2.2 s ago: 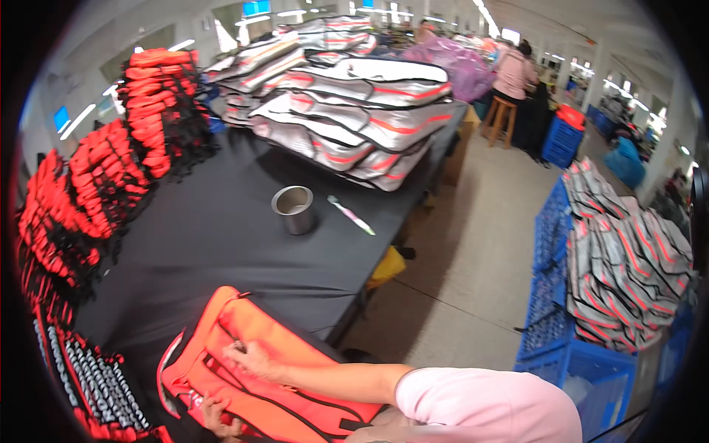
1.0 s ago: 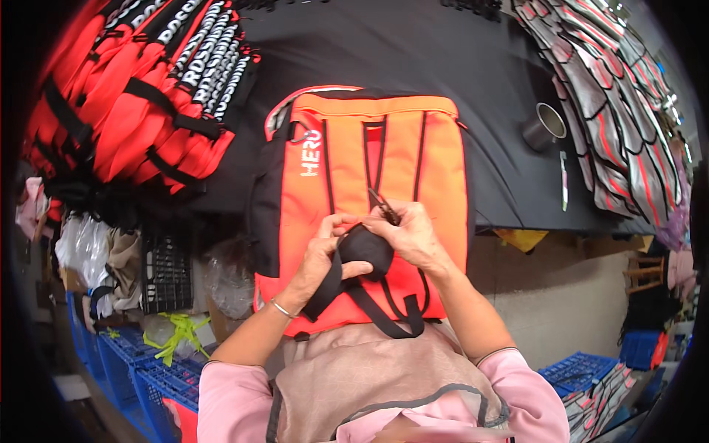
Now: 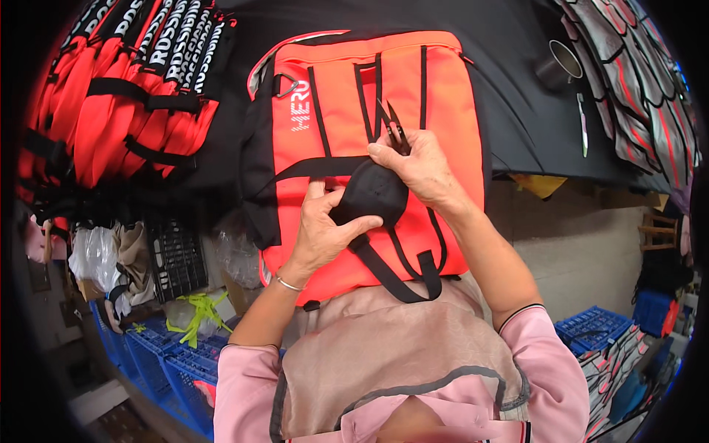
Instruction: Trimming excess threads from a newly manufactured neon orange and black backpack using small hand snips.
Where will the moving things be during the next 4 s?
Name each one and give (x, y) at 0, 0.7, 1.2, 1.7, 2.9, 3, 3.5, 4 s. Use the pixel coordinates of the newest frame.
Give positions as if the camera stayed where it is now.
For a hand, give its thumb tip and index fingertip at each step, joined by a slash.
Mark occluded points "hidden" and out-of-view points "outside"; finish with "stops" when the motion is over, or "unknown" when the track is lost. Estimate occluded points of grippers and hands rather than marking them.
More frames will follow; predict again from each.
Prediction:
neon orange and black backpack: (371, 161) (369, 163) (369, 165) (369, 167) (365, 181) stops
small black thread snips: (394, 131) (415, 186) (405, 215) (414, 210) (434, 190) (432, 196) (404, 225) (378, 300)
left hand: (380, 227)/(367, 199) (373, 220)/(370, 202) (371, 221)/(373, 204) (372, 223)/(374, 202) (246, 303)/(258, 305) (232, 296)/(244, 297) (341, 287)/(326, 250) (335, 266)/(344, 259)
right hand: (370, 149)/(377, 158) (406, 189)/(405, 179) (404, 220)/(411, 212) (407, 216)/(414, 214) (410, 196)/(419, 174) (410, 198)/(416, 184) (390, 233)/(393, 229) (367, 291)/(364, 281)

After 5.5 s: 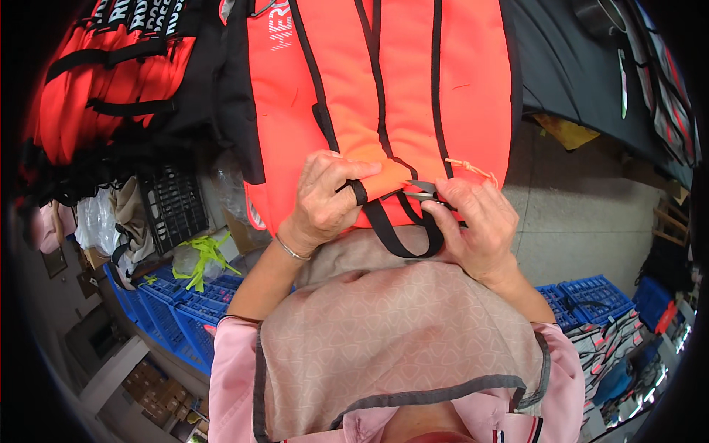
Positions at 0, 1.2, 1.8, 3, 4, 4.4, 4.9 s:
small black thread snips: (432, 193) (422, 190) (447, 160) (430, 180) (436, 151) (434, 151) (424, 155)
left hand: (363, 186)/(379, 180) (368, 183)/(358, 190) (382, 181)/(393, 162) (379, 182)/(393, 170) (386, 177)/(392, 152) stops
right hand: (431, 204)/(444, 184) (425, 199)/(436, 183) (434, 166)/(442, 152) (429, 192)/(442, 177) (421, 157)/(423, 148) (425, 158)/(436, 148) (421, 162)/(435, 149)

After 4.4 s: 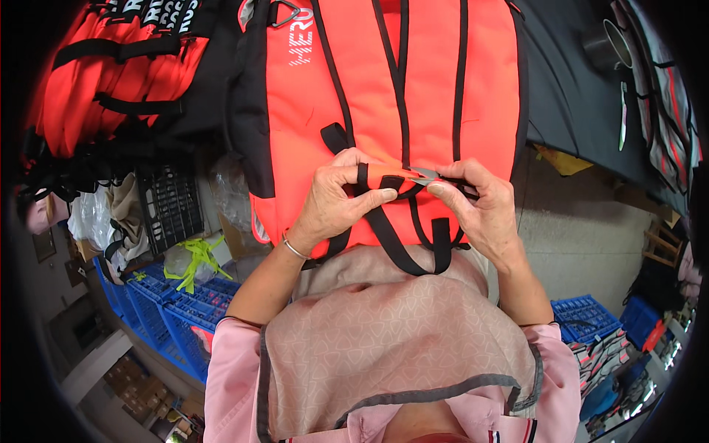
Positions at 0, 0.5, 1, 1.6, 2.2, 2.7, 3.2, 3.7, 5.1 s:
small black thread snips: (439, 179) (428, 182) (432, 177) (439, 190) (404, 189) (467, 166) (426, 190) (423, 188) (428, 194)
left hand: (391, 199)/(396, 178) (392, 201)/(397, 181) (393, 198)/(396, 178) (381, 158)/(370, 179) (384, 154)/(375, 181) (382, 163)/(368, 189) (382, 163)/(383, 181) (382, 162)/(385, 181) (394, 205)/(395, 192)
right hand: (431, 186)/(441, 176) (425, 189)/(439, 177) (424, 181)/(433, 177) (418, 195)/(433, 165) (421, 184)/(413, 174) (447, 172)/(456, 159) (420, 199)/(438, 191) (420, 194)/(438, 192) (425, 203)/(445, 196)

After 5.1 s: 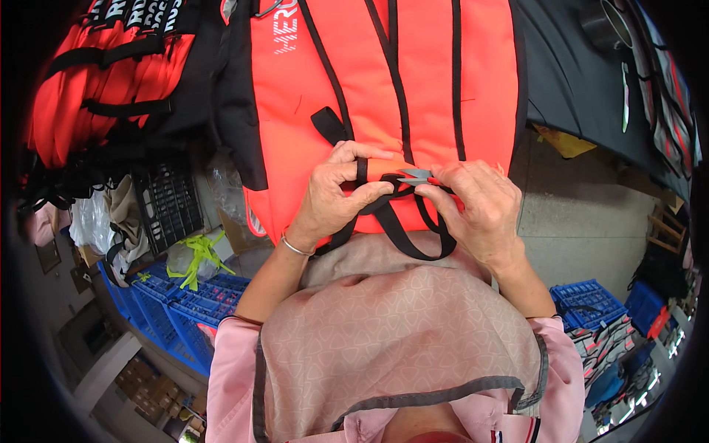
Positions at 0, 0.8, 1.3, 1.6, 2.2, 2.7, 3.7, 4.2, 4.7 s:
neon orange and black backpack: (382, 105) (383, 108) (379, 106) (379, 101) (375, 94) (371, 102) (367, 117) (366, 123) (367, 96)
small black thread snips: (424, 178) (394, 224) (430, 202) (432, 186) (410, 100) (534, 100) (317, 157) (315, 184) (475, 127)
left hand: (390, 191)/(390, 177) (369, 193)/(363, 182) (356, 145)/(345, 145) (363, 146)/(358, 146) (339, 179)/(352, 189) (271, 211)/(286, 211) (314, 234)/(302, 204) (318, 231)/(306, 189) (312, 232)/(298, 207)
right hand: (421, 188)/(443, 180) (387, 217)/(403, 184) (399, 206)/(423, 167) (395, 193)/(427, 149) (374, 111)/(381, 125) (515, 84)/(512, 88) (301, 167)/(302, 145) (299, 204)/(305, 168) (441, 128)/(456, 110)

